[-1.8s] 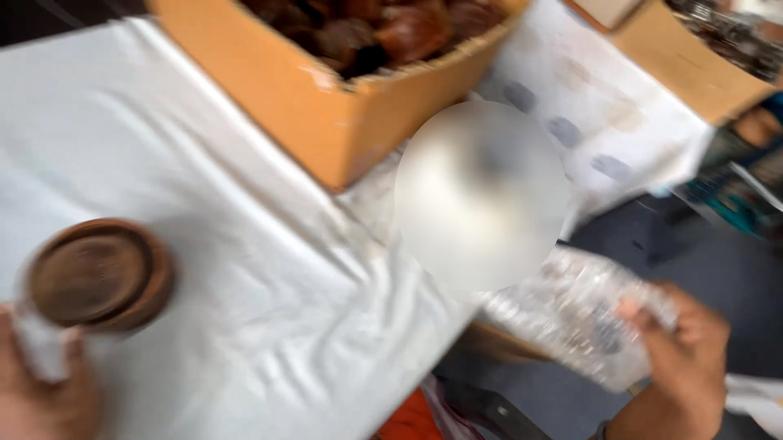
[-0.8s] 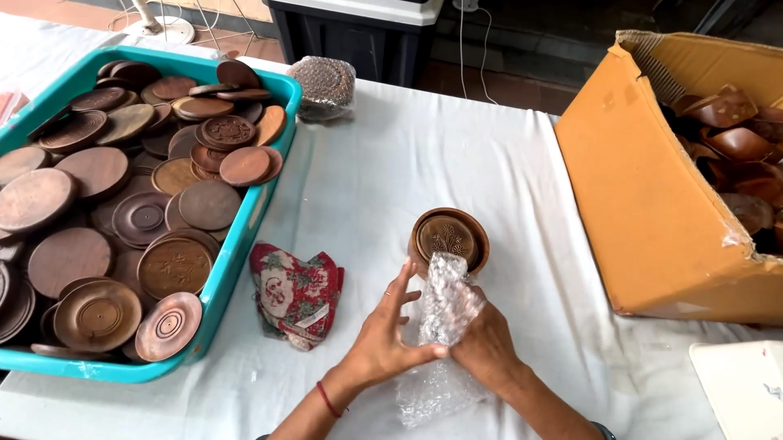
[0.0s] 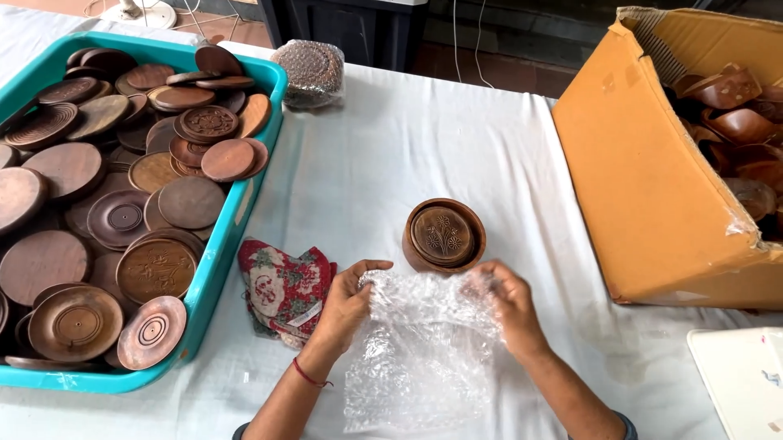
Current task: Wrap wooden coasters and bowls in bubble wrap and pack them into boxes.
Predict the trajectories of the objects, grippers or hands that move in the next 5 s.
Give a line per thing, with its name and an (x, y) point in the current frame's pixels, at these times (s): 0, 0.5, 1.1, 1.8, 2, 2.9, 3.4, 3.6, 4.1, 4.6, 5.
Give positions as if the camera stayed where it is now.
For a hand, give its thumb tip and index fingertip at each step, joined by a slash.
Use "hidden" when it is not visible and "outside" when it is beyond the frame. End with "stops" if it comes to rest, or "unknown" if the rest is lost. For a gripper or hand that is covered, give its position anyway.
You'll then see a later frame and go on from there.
clear bubble wrap sheet: (423, 346) (434, 343) (423, 362) (450, 331) (463, 330) (394, 342) (499, 324) (474, 319) (500, 286) (470, 272) (439, 239)
left hand: (374, 287)/(389, 272) (383, 283)/(388, 291) (394, 288)/(395, 303) (406, 298)/(407, 306) (410, 318)/(413, 307) (397, 276)/(413, 285) (431, 310)/(424, 262) (441, 315)/(437, 280) (573, 417)/(501, 319) (414, 281)/(406, 252) (373, 212)/(345, 201)
right hand: (474, 282)/(470, 281) (485, 274)/(488, 283) (434, 369)/(433, 271) (477, 240)/(484, 262) (488, 235)/(490, 255) (456, 304)/(448, 260) (470, 243)/(482, 242) (479, 227)/(495, 224) (476, 215)/(491, 206) (504, 200)/(516, 207) (511, 192)/(515, 203)

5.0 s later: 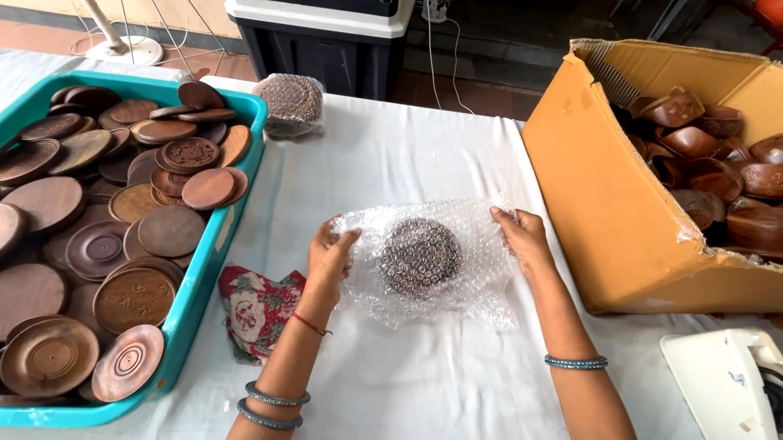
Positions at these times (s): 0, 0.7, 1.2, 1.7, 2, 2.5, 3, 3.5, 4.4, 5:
clear bubble wrap sheet: (425, 259) (428, 263) (402, 324) (385, 345) (392, 341) (415, 318) (448, 273) (460, 260) (421, 274) (432, 272)
left hand: (359, 235)/(332, 226) (335, 248)/(343, 208) (337, 245)/(341, 212) (358, 231)/(342, 205) (371, 235)/(339, 205) (387, 251)/(358, 212) (385, 246)/(401, 236) (405, 241)/(378, 202) (350, 247)/(349, 232) (453, 256)/(446, 247)
right hand: (492, 212)/(496, 222) (490, 212)/(511, 199) (427, 254)/(449, 214) (415, 255)/(392, 250) (377, 279)/(391, 249) (428, 257)/(426, 242) (441, 199)/(435, 189) (467, 191)/(468, 186) (420, 278)/(431, 222) (430, 287)/(432, 236)

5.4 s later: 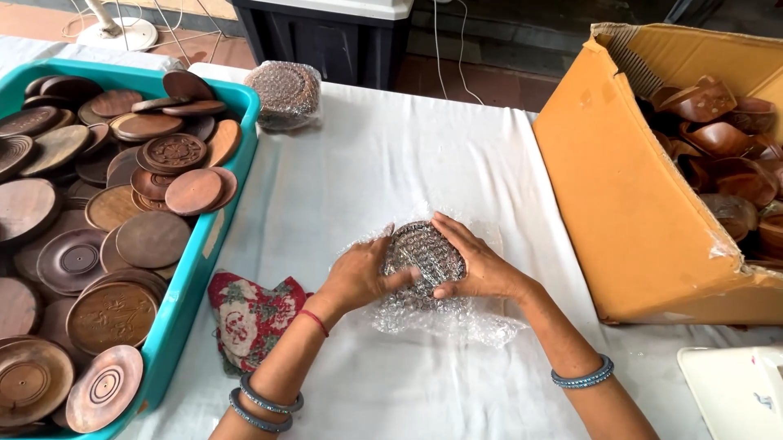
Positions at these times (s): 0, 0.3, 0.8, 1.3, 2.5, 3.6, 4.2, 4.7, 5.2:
round wooden holder with carved coasters: (425, 262) (426, 262) (422, 265) (431, 296) (410, 314) stops
clear bubble wrap sheet: (434, 279) (430, 276) (427, 270) (438, 294) (452, 313) (421, 311) (425, 299) (414, 311) (421, 317)
left hand: (414, 261)/(385, 235) (400, 313)/(386, 236) (397, 318)/(388, 231) (389, 275)/(379, 313) (368, 305)/(372, 286) (423, 336)/(416, 315) (421, 339)/(411, 329) (416, 330)/(414, 308) (414, 326)/(418, 293)
right hand: (438, 302)/(435, 219) (447, 314)/(451, 216) (447, 321)/(451, 229) (482, 278)/(464, 268) (514, 361)/(532, 310) (451, 298)/(440, 282) (454, 239)/(454, 236) (427, 316)/(414, 299) (486, 318)/(479, 297)

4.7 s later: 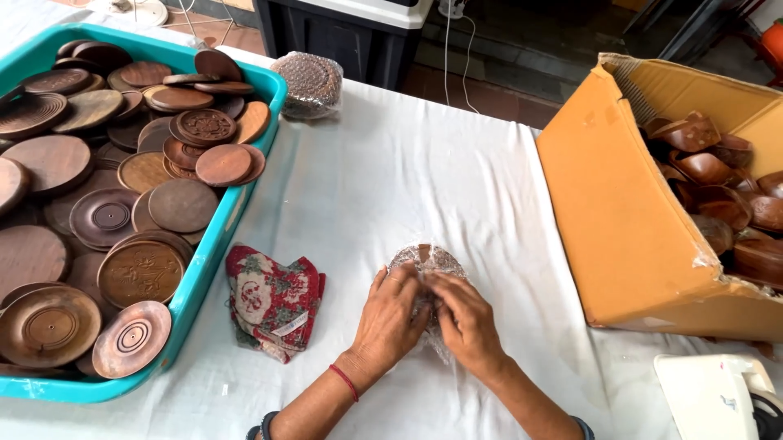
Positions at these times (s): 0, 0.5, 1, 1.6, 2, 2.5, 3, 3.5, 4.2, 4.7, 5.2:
clear bubble wrap sheet: (426, 291) (432, 298) (426, 294) (427, 289) (431, 292) (431, 296) (431, 303) (429, 303) (422, 309) (425, 302) (425, 297)
left hand: (425, 310)/(425, 289) (425, 305)/(430, 275) (426, 306)/(436, 264) (420, 309)/(434, 279) (422, 310)/(439, 286) (419, 313)/(438, 287) (419, 321)/(440, 294) (413, 323)/(437, 298) (414, 312)/(436, 282) (422, 306)/(436, 284) (436, 337)/(434, 283)
right hand: (438, 296)/(428, 279) (491, 303)/(486, 283) (440, 282)/(444, 278) (426, 241)/(410, 216) (451, 244)/(440, 239) (432, 262)/(429, 256) (460, 259)/(456, 242) (436, 271)/(426, 253) (444, 276)/(446, 263) (434, 338)/(441, 334) (422, 332)/(447, 244)

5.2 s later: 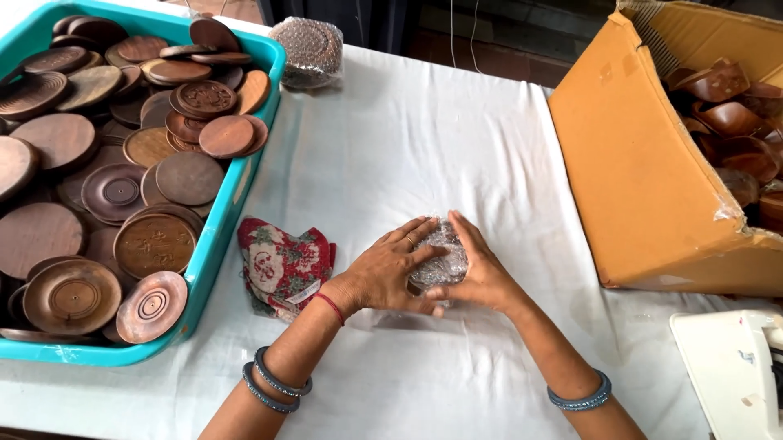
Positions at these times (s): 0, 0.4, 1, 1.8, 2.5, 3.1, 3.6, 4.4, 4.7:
strip of clear tape: hidden hidden hidden hidden outside outside outside (440, 213) (433, 213)
left hand: (445, 305)/(442, 251) (439, 310)/(446, 258) (439, 309)/(443, 261) (424, 307)/(434, 255) (416, 308)/(427, 256) (414, 307)/(420, 258) (415, 306)/(425, 256) (437, 308)/(443, 258) (440, 306)/(444, 258)
right hand: (431, 299)/(454, 213) (427, 294)/(447, 218) (448, 241)/(437, 228) (565, 338)/(565, 322) outside outside outside (438, 204)/(444, 216) (430, 207)/(440, 217)

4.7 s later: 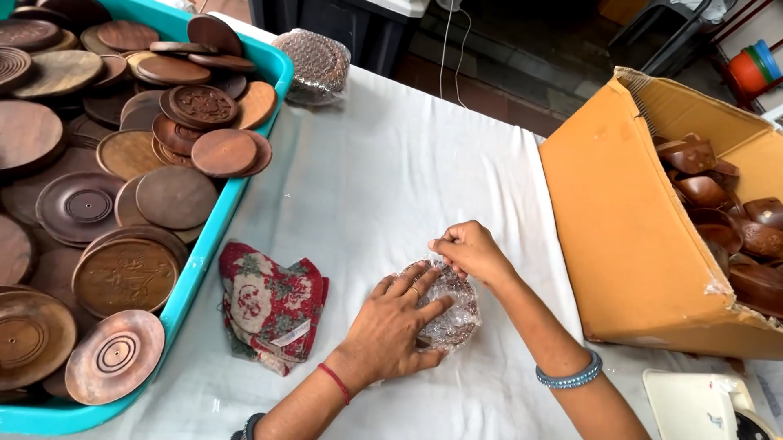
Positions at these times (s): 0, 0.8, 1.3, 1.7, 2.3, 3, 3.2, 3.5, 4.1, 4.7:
strip of clear tape: (434, 251) (437, 264) (441, 274) (447, 267) (451, 282) (443, 289) (445, 288) (440, 293) (445, 294) hidden
left hand: (442, 354)/(447, 301) (444, 354)/(446, 303) (443, 355)/(449, 300) (442, 356)/(453, 298) (444, 355)/(449, 302) (445, 353)/(448, 300) (441, 354)/(451, 300) (443, 354)/(449, 300) (441, 351)/(442, 301) (414, 350)/(418, 303)
right hand: (432, 244)/(441, 255) (440, 256)/(448, 268) (443, 264)/(445, 268) (444, 265)/(446, 260) (446, 282)/(469, 276) (466, 297)/(444, 284) (464, 293)/(448, 280) (454, 300)/(438, 291) (459, 303)/(449, 293) outside

